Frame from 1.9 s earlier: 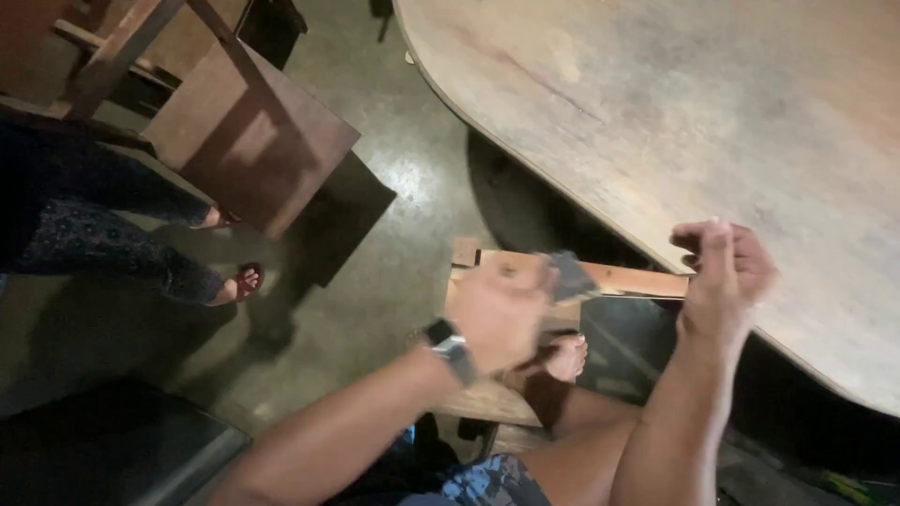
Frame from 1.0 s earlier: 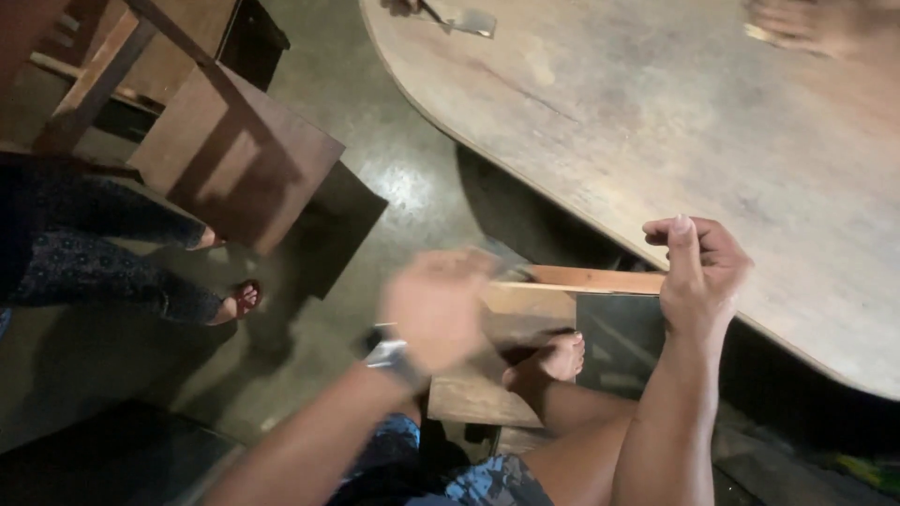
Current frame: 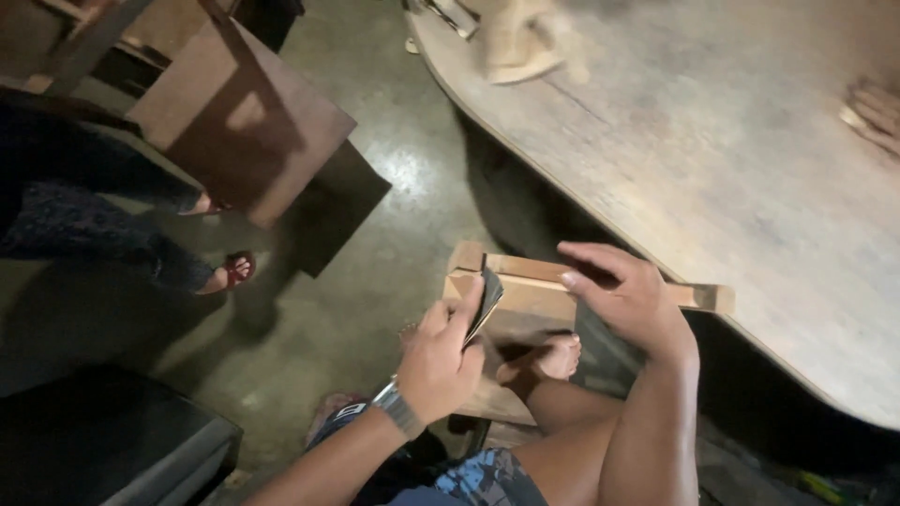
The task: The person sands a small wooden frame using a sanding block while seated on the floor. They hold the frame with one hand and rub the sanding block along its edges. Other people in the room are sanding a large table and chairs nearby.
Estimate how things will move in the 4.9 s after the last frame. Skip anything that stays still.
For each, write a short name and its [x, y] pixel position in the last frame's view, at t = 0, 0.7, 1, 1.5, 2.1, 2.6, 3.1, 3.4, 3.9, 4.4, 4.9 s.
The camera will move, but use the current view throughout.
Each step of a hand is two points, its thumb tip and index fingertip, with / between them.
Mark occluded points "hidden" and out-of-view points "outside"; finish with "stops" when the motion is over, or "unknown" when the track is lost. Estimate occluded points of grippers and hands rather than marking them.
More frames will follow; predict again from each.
dark gray folded sandpaper: [484, 302] [492, 288] [490, 295] [538, 318] [500, 287] [492, 310] [451, 348] [476, 297] [487, 271] [485, 271] [480, 296]
left hand: [472, 347]/[478, 279] [501, 340]/[494, 269] [481, 332]/[485, 255] [552, 335]/[559, 339] [529, 330]/[523, 296] [520, 349]/[512, 342] [463, 376]/[456, 384] [492, 314]/[502, 307] [493, 277]/[503, 306] [492, 266]/[495, 297] [488, 301]/[487, 332]
right hand: [565, 277]/[562, 252] [539, 285]/[549, 262] [541, 288]/[550, 263] [544, 281]/[555, 262] [552, 295]/[560, 264] [553, 295]/[562, 267] [543, 291]/[560, 263] [529, 285]/[537, 258] stops

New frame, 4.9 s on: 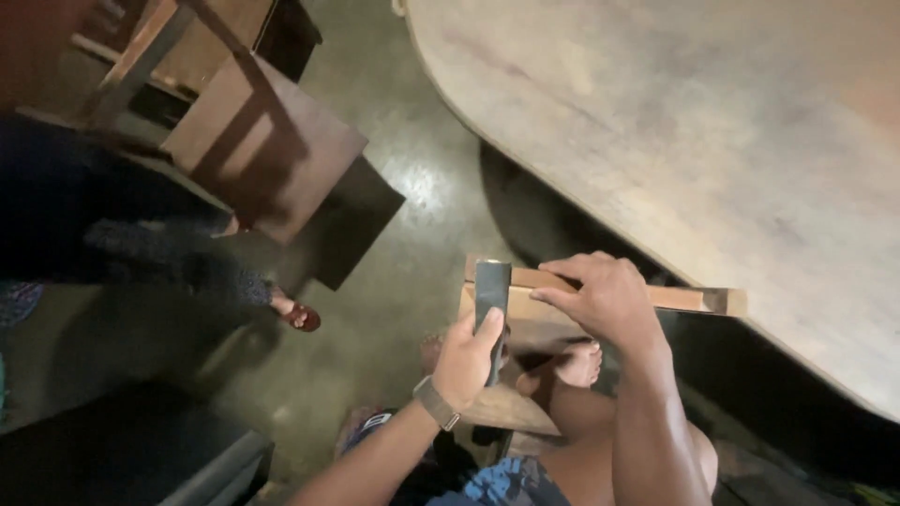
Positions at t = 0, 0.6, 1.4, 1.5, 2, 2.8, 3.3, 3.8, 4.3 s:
dark gray folded sandpaper: [491, 305] [491, 298] [431, 367] [443, 364] [452, 362] [489, 287] [486, 297] [496, 263] [492, 369]
left hand: [499, 310]/[499, 340] [498, 296]/[497, 330] [436, 375]/[443, 388] [447, 377]/[454, 364] [463, 382]/[476, 364] [494, 313]/[502, 308] [493, 316]/[502, 317] [504, 275]/[500, 297] [491, 389]/[485, 404]
right hand: [535, 293]/[542, 272] [536, 289]/[542, 268] [580, 260]/[581, 245] [592, 245]/[589, 234] [525, 268]/[524, 238] [758, 246]/[752, 237] [718, 291]/[718, 285] [714, 281]/[717, 293] [713, 265]/[730, 264]

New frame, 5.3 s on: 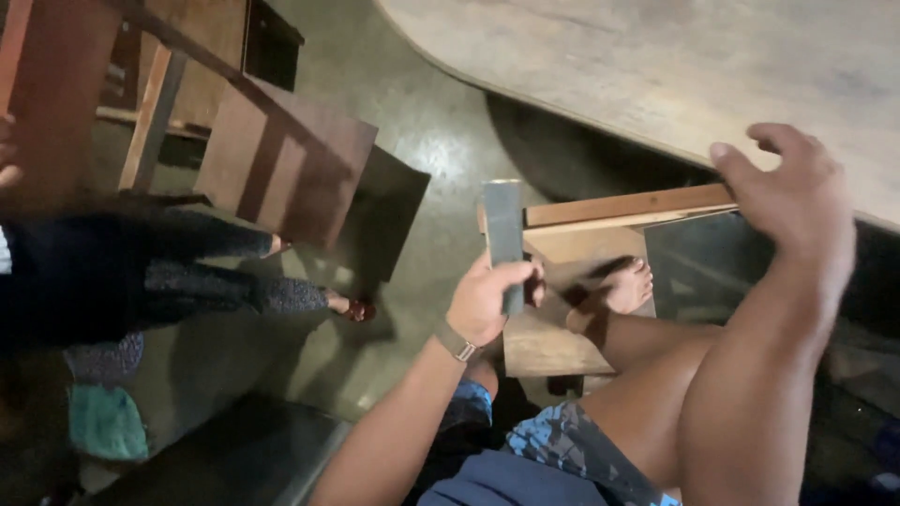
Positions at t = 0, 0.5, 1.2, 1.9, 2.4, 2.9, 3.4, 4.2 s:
dark gray folded sandpaper: [505, 239] [492, 239] [501, 230] [507, 242] [505, 220] [512, 216] [516, 234] [487, 312]
left hand: [530, 268]/[530, 266] [498, 261]/[520, 255] [510, 241]/[523, 268] [515, 260]/[506, 292] [512, 235]/[508, 269] [519, 232]/[524, 263] [527, 249]/[514, 286] [510, 344]/[488, 291]
right hand: [719, 149]/[746, 136] [728, 150]/[749, 137] [726, 151]/[751, 135] [710, 157]/[735, 142] [702, 159]/[728, 147] [697, 164]/[729, 148] [701, 167]/[722, 154] [721, 164]/[732, 155]

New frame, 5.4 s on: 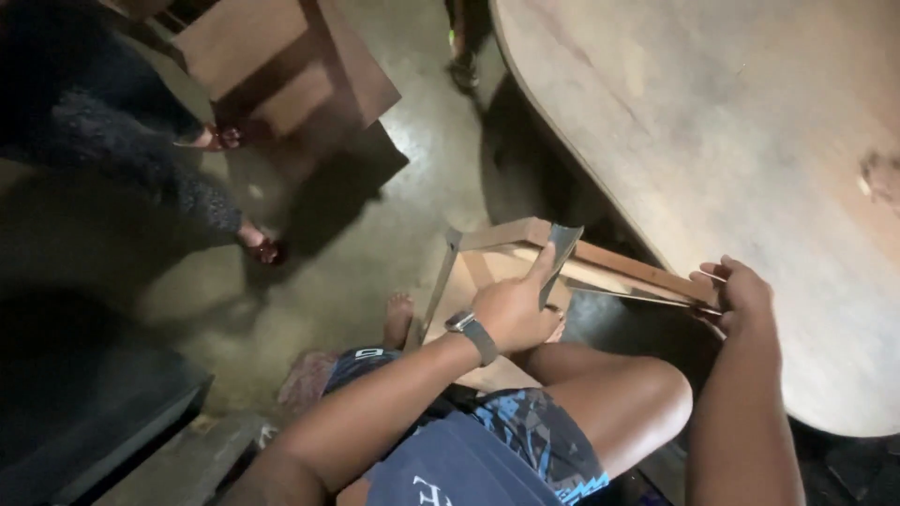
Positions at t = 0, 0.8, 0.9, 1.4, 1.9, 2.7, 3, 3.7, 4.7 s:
dark gray folded sandpaper: [558, 257] [574, 312] [562, 300] [561, 248] [519, 287] [530, 263] [535, 305] [630, 317] [495, 307]
left hand: [550, 311]/[551, 238] [531, 361]/[567, 302] [529, 353]/[557, 289] [565, 308]/[562, 225] [509, 333]/[534, 268] [535, 303]/[535, 291] [518, 356]/[532, 343] [590, 345]/[575, 338] [587, 274]/[589, 223]
right hand: [724, 259]/[705, 269] [728, 261]/[709, 273] [726, 264]/[709, 274] [720, 255]/[707, 271] [721, 257]/[706, 275] [712, 254]/[696, 272] [786, 275]/[718, 259] [634, 318]/[658, 298] [567, 319]/[562, 317]

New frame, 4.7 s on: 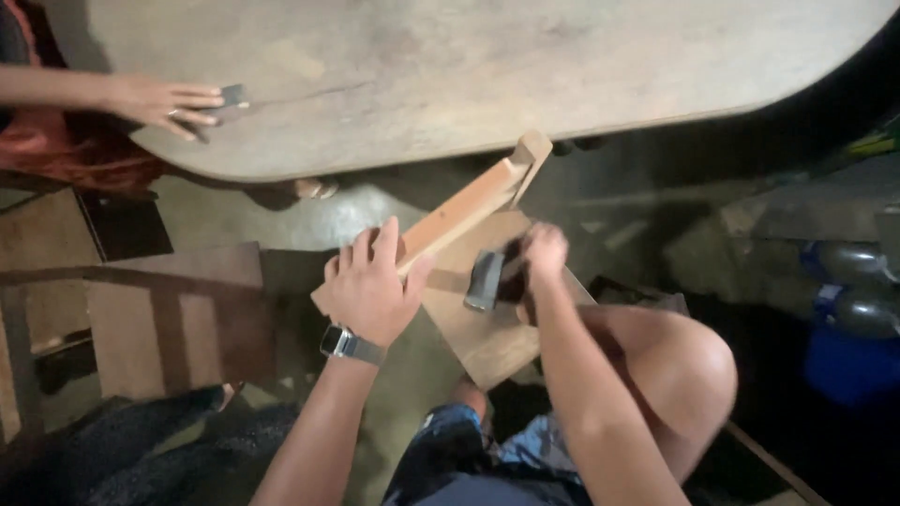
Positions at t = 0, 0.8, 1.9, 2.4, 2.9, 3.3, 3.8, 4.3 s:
dark gray folded sandpaper: [488, 278] hidden [573, 142] [522, 145] [520, 143] [530, 150] [500, 140] [444, 154]
left hand: [431, 258]/[390, 220] [444, 266]/[390, 215] [406, 255]/[379, 233] [408, 265]/[380, 239] [411, 263]/[384, 241] [409, 261]/[383, 240] [384, 285]/[357, 263] [328, 319]/[296, 299]
right hand: [545, 223]/[542, 225] [485, 272]/[491, 256] [579, 166]/[581, 145] [541, 165]/[529, 147] [527, 171]/[527, 143] [535, 181]/[532, 171] [514, 171]/[508, 176] [447, 162]/[462, 193]

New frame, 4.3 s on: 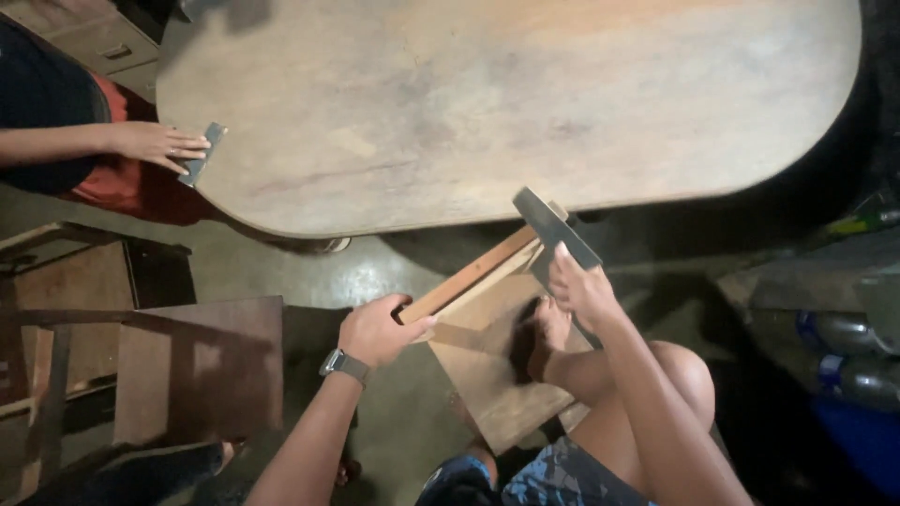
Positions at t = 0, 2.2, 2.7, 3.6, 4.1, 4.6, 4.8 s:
dark gray folded sandpaper: [555, 232] hidden [664, 258] [651, 257] [633, 237] [639, 249] [634, 239]
left hand: [434, 317]/[409, 301] [502, 307]/[487, 299] [501, 311]/[479, 305] [504, 314]/[483, 295] stops
right hand: [556, 238]/[560, 265] [597, 236]/[595, 222] [657, 273]/[660, 283] [650, 274]/[641, 300] [636, 252]/[635, 286] [638, 264]/[632, 284] [634, 254]/[632, 284]

